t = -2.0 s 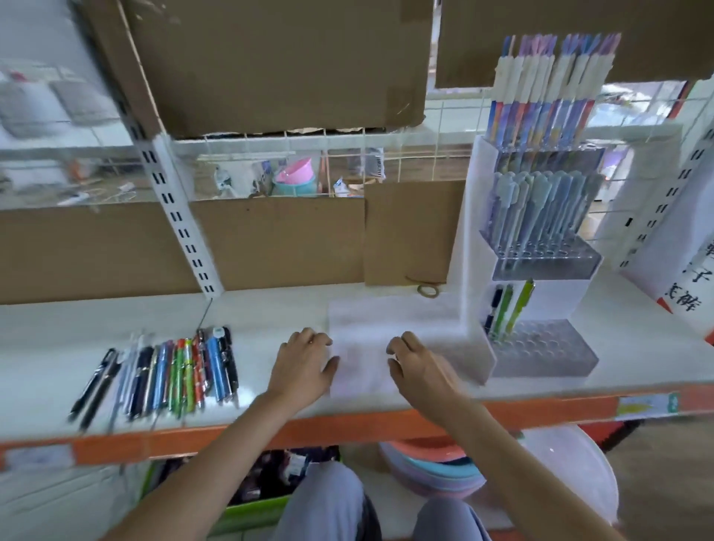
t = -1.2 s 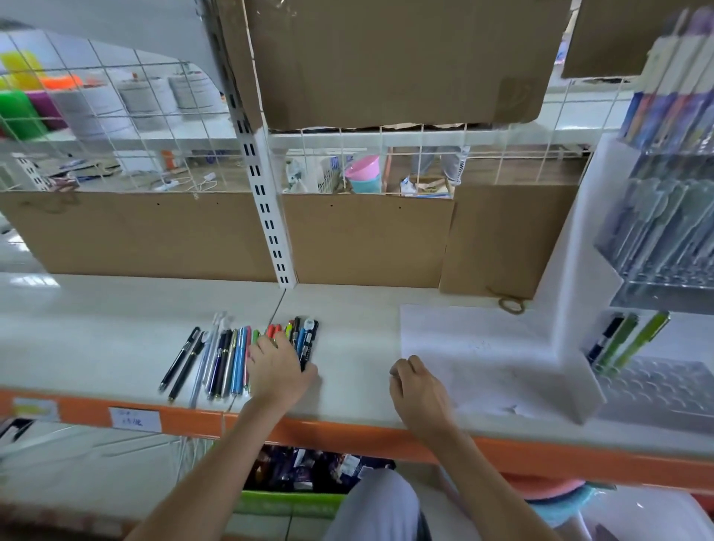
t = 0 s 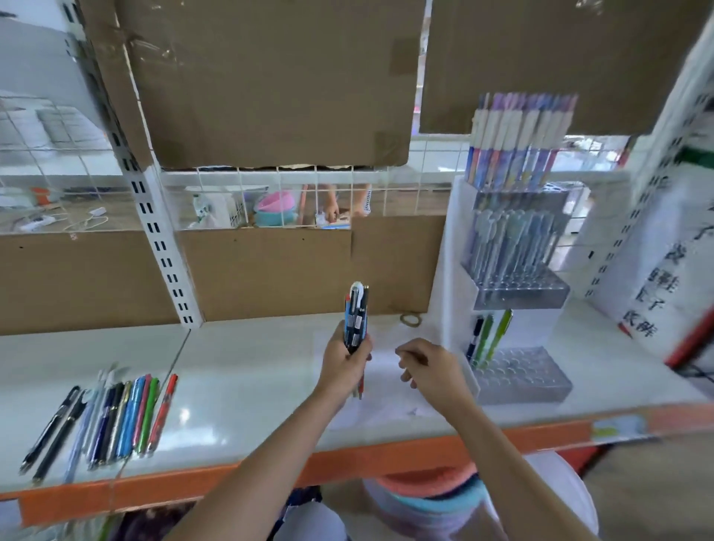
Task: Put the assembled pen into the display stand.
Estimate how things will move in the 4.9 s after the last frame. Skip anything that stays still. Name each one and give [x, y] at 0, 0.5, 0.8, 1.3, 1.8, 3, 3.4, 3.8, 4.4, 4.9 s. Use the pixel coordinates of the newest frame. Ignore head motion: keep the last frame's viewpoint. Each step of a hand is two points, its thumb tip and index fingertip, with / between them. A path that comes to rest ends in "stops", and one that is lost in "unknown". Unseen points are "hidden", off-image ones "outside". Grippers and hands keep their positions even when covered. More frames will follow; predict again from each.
bunch of assorted pens: [356, 327] [420, 355] [419, 359] [418, 355] [414, 349] [412, 336] [441, 315] [481, 338] [451, 340] [459, 333]
white-capped clear pen: hidden hidden [427, 341] [439, 319] [528, 270] [522, 254] [524, 251] [524, 251] hidden hidden
red pen: hidden hidden hidden hidden hidden hidden hidden [487, 333] [528, 327] [510, 337]
left hand: [369, 337]/[366, 337] [423, 364]/[426, 352] [426, 368]/[423, 350] [426, 366]/[426, 356] [422, 365]/[421, 358] [426, 354]/[422, 355] [457, 335]/[457, 335] [492, 357]/[495, 358] [464, 351]/[461, 363] [467, 340]/[473, 353]
right hand: [407, 352]/[397, 355] [473, 370]/[458, 368] [437, 337]/[426, 322] [433, 311]/[443, 304] [521, 263]/[515, 274] [519, 250]/[518, 260] [525, 268]/[527, 268] [479, 336]/[495, 344] [534, 323]/[532, 333] [514, 332]/[510, 340]

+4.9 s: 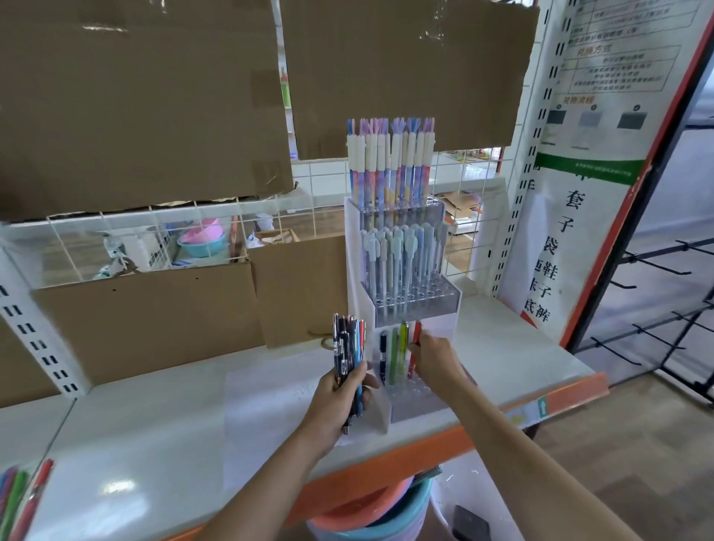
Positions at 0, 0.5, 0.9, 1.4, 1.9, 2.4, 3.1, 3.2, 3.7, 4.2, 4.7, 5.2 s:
bunch of assorted pens: [349, 359] [366, 359] [362, 352] [349, 354] [345, 354] [360, 361] [347, 359] [349, 362] [372, 366] [353, 360] [347, 360] [386, 372]
red pen: hidden hidden hidden hidden [362, 345] [414, 348] stops
green pen: hidden hidden hidden hidden hidden [372, 352] [360, 351] [363, 355] [393, 354] [442, 331] [432, 346] [427, 345]
blue pen: hidden hidden hidden hidden hidden hidden hidden hidden hidden hidden [359, 349] [411, 357]
left hand: [365, 362]/[374, 373] [382, 365]/[386, 372] [381, 359]/[385, 369] [366, 362]/[372, 368] [361, 364]/[368, 372] [375, 370]/[383, 374] [364, 368]/[372, 375] [365, 369]/[372, 375] [391, 379]/[395, 380] [367, 366]/[370, 377] [363, 371]/[364, 383] [403, 384]/[408, 389]
right hand: [417, 342]/[414, 351] [422, 357]/[416, 364] [423, 340]/[421, 348] [418, 342]/[418, 354] [415, 349]/[420, 367] [417, 343]/[415, 358] [424, 347]/[425, 358] [425, 349]/[422, 358] [399, 369]/[401, 387] [445, 328]/[444, 336] [429, 347]/[437, 354] [405, 369]/[414, 388]

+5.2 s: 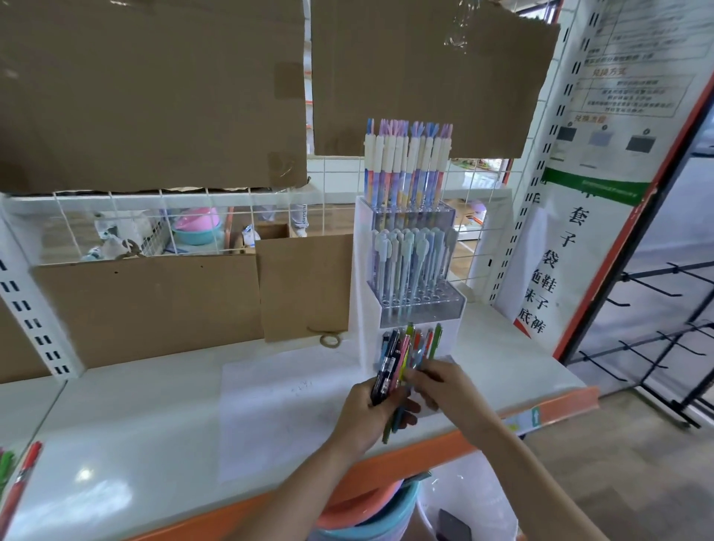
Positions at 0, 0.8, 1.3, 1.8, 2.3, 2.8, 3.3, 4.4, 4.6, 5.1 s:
bunch of assorted pens: [390, 371] [355, 359] [385, 365] [358, 359] [357, 363] [360, 364] [334, 363] [341, 373] [334, 371] [337, 370]
blue pen: [417, 358] [442, 344] stops
lime green pen: hidden [372, 350] [413, 358] [461, 332] [449, 341] stops
pink pen: hidden [362, 348] [393, 359] [372, 346] [374, 350] [386, 354] [401, 349] [388, 362] stops
orange-red pen: hidden hidden hidden [365, 350] [366, 352] [370, 353] [345, 350] [413, 351] [404, 348] [399, 360]
left hand: [407, 385]/[411, 390] [366, 370]/[371, 384] [399, 376]/[403, 392] [371, 368]/[380, 379] [369, 372]/[377, 381] [377, 378]/[381, 382] [345, 371]/[353, 375] [354, 381]/[357, 397] [352, 378]/[342, 397] [348, 379]/[356, 387]
right hand: [408, 370]/[418, 390] [443, 348]/[442, 357] [405, 372]/[408, 388] [464, 331]/[463, 340] [450, 341]/[451, 351] [419, 361]/[414, 372] [403, 347]/[399, 353] [413, 347]/[415, 358] [405, 344]/[406, 351] [398, 361]/[402, 370]

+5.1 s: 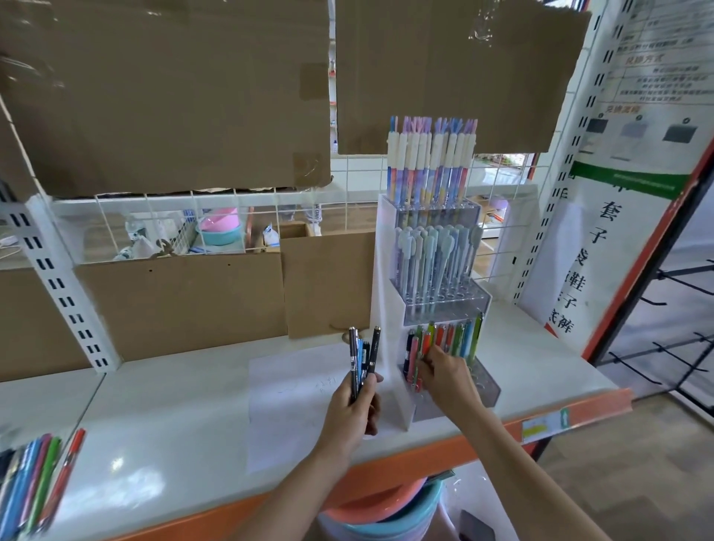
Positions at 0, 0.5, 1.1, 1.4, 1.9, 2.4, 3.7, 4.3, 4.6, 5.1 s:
bunch of assorted pens: [361, 366] [372, 370] [369, 368] [374, 367] [374, 373] [375, 373] [391, 376] hidden hidden hidden
black pen: [374, 352] [387, 355] [385, 356] [395, 358] [449, 347] [434, 361] stops
black pen: hidden hidden hidden hidden hidden [384, 362] [444, 358] stops
light blue pen: hidden hidden hidden hidden hidden [374, 367] [399, 367] [457, 356] [460, 344] [460, 349]
black pen: hidden hidden hidden hidden hidden hidden [386, 377] [403, 381] [381, 375] [393, 381]
left hand: [373, 375]/[381, 383] [380, 377]/[389, 388] [378, 378]/[388, 391] [383, 380]/[394, 388] [382, 376]/[392, 390] [380, 380]/[393, 392] [395, 384]/[404, 396] [408, 386]/[416, 402] [382, 379]/[391, 397] [390, 388]/[400, 406]
right hand: [422, 359]/[426, 368] [425, 361]/[430, 369] [423, 362]/[426, 371] [428, 364]/[427, 375] [446, 340]/[451, 350] [431, 363]/[435, 366] [443, 355]/[451, 364] [456, 347]/[458, 363] [461, 337]/[461, 345] [454, 355]/[460, 366]

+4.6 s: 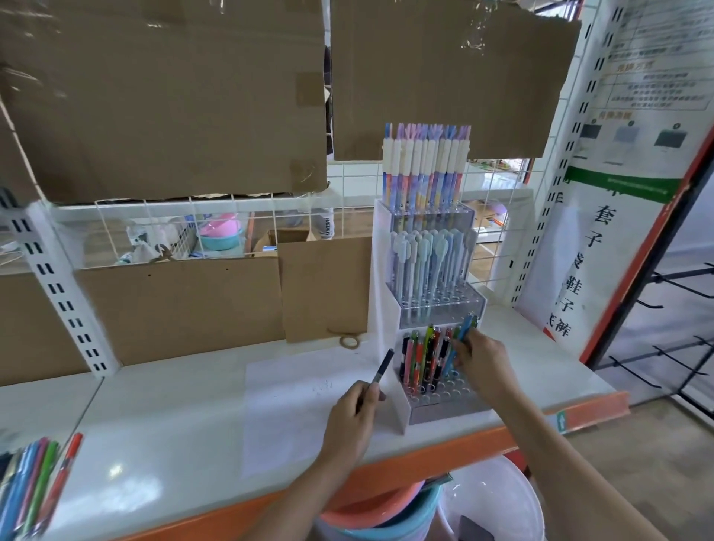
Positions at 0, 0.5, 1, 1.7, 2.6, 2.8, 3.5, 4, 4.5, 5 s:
bunch of colorful pens: [31, 485] [31, 485] [31, 485] [31, 485] [31, 485] [31, 485] [31, 485] [16, 489] [21, 486] [37, 476]
black pen: [376, 378] [388, 385] [417, 375] [464, 346] [459, 357] stops
left hand: [377, 382]/[386, 400] [385, 391]/[395, 410] [397, 394]/[407, 412] [404, 411]/[414, 410] [395, 410]/[406, 393] [354, 425]/[362, 412] [76, 465]/[32, 454] [65, 473]/outside [44, 476]/outside [16, 488]/outside
right hand: [456, 341]/[457, 349] [449, 358]/[456, 370] [438, 383]/[430, 386] [464, 338]/[466, 342] [471, 371]/[471, 367] [431, 399]/[426, 397] [236, 435]/[232, 430] [241, 438]/[238, 436] stops

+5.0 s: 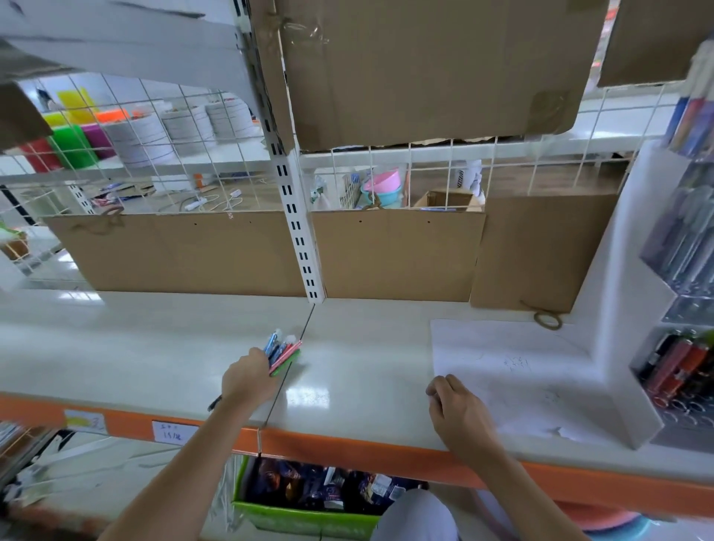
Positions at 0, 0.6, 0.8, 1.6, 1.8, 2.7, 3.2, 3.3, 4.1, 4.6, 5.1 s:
bunch of colorful pens: [268, 364] [441, 361] [463, 369] [357, 378] [344, 380] [529, 273] [545, 286] [546, 288] [546, 299] [568, 309] [606, 331]
white-capped clear pen: hidden [493, 352] [544, 356] [390, 373] [387, 367] outside outside outside outside outside outside
white-capped clear pen: hidden hidden hidden hidden hidden hidden hidden hidden hidden [669, 270] outside
left hand: [270, 372]/[260, 365] [463, 385]/[457, 377] [500, 394]/[493, 390] [375, 393]/[378, 392] [362, 390]/[362, 389] [603, 263]/[599, 276] [641, 276]/[636, 294] [642, 279]/[639, 295] [634, 289]/[634, 305] [664, 300]/[660, 320] outside
right hand: [435, 390]/[429, 387] [493, 348]/[492, 359] [541, 342]/[533, 347] [384, 376]/[378, 378] [388, 358]/[387, 359] outside outside outside outside outside outside

